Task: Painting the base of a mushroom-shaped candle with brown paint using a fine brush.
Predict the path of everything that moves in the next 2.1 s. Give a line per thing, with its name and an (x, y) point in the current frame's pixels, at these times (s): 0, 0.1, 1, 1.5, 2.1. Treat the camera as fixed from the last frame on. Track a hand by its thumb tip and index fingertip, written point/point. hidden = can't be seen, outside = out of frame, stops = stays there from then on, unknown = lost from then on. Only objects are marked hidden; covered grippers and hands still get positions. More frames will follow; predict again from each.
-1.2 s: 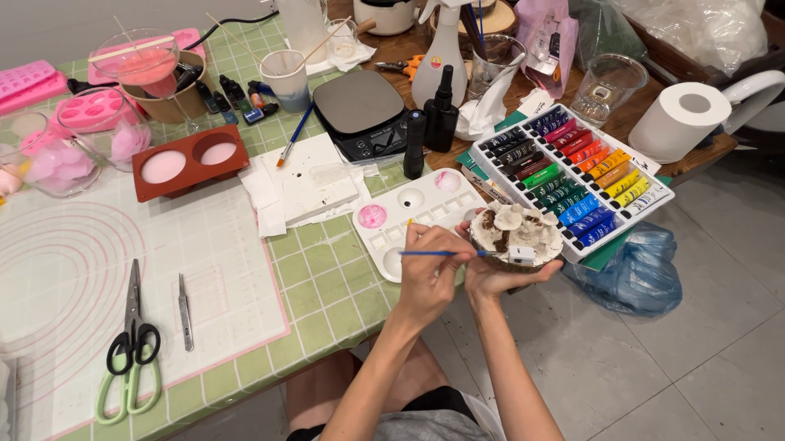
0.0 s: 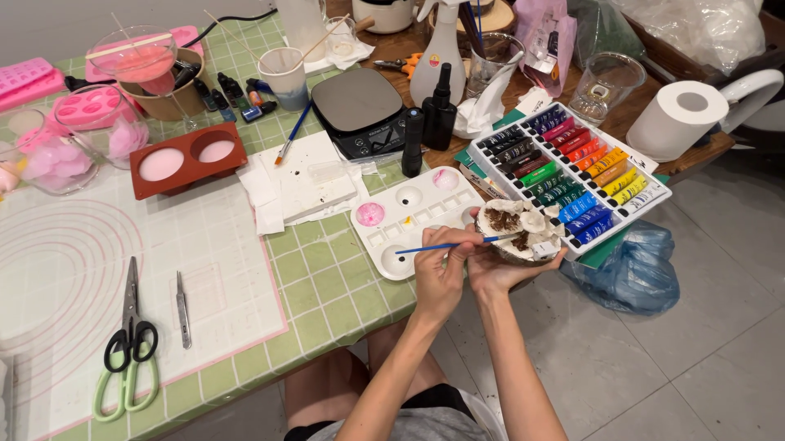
fine blue paintbrush: (454, 245) (450, 243) (457, 244) (450, 233) (387, 249)
mushroom candle in coconut shell: (519, 233) (519, 231) (523, 233) (523, 227) (503, 222)
left hand: (471, 239)/(478, 240) (470, 238)/(476, 240) (475, 237)/(483, 239) (467, 227)/(475, 232) (413, 236)/(419, 241)
right hand: (570, 250)/(518, 198) (569, 250)/(517, 198) (574, 251)/(521, 197) (574, 249)/(525, 195) (516, 249)/(506, 206)

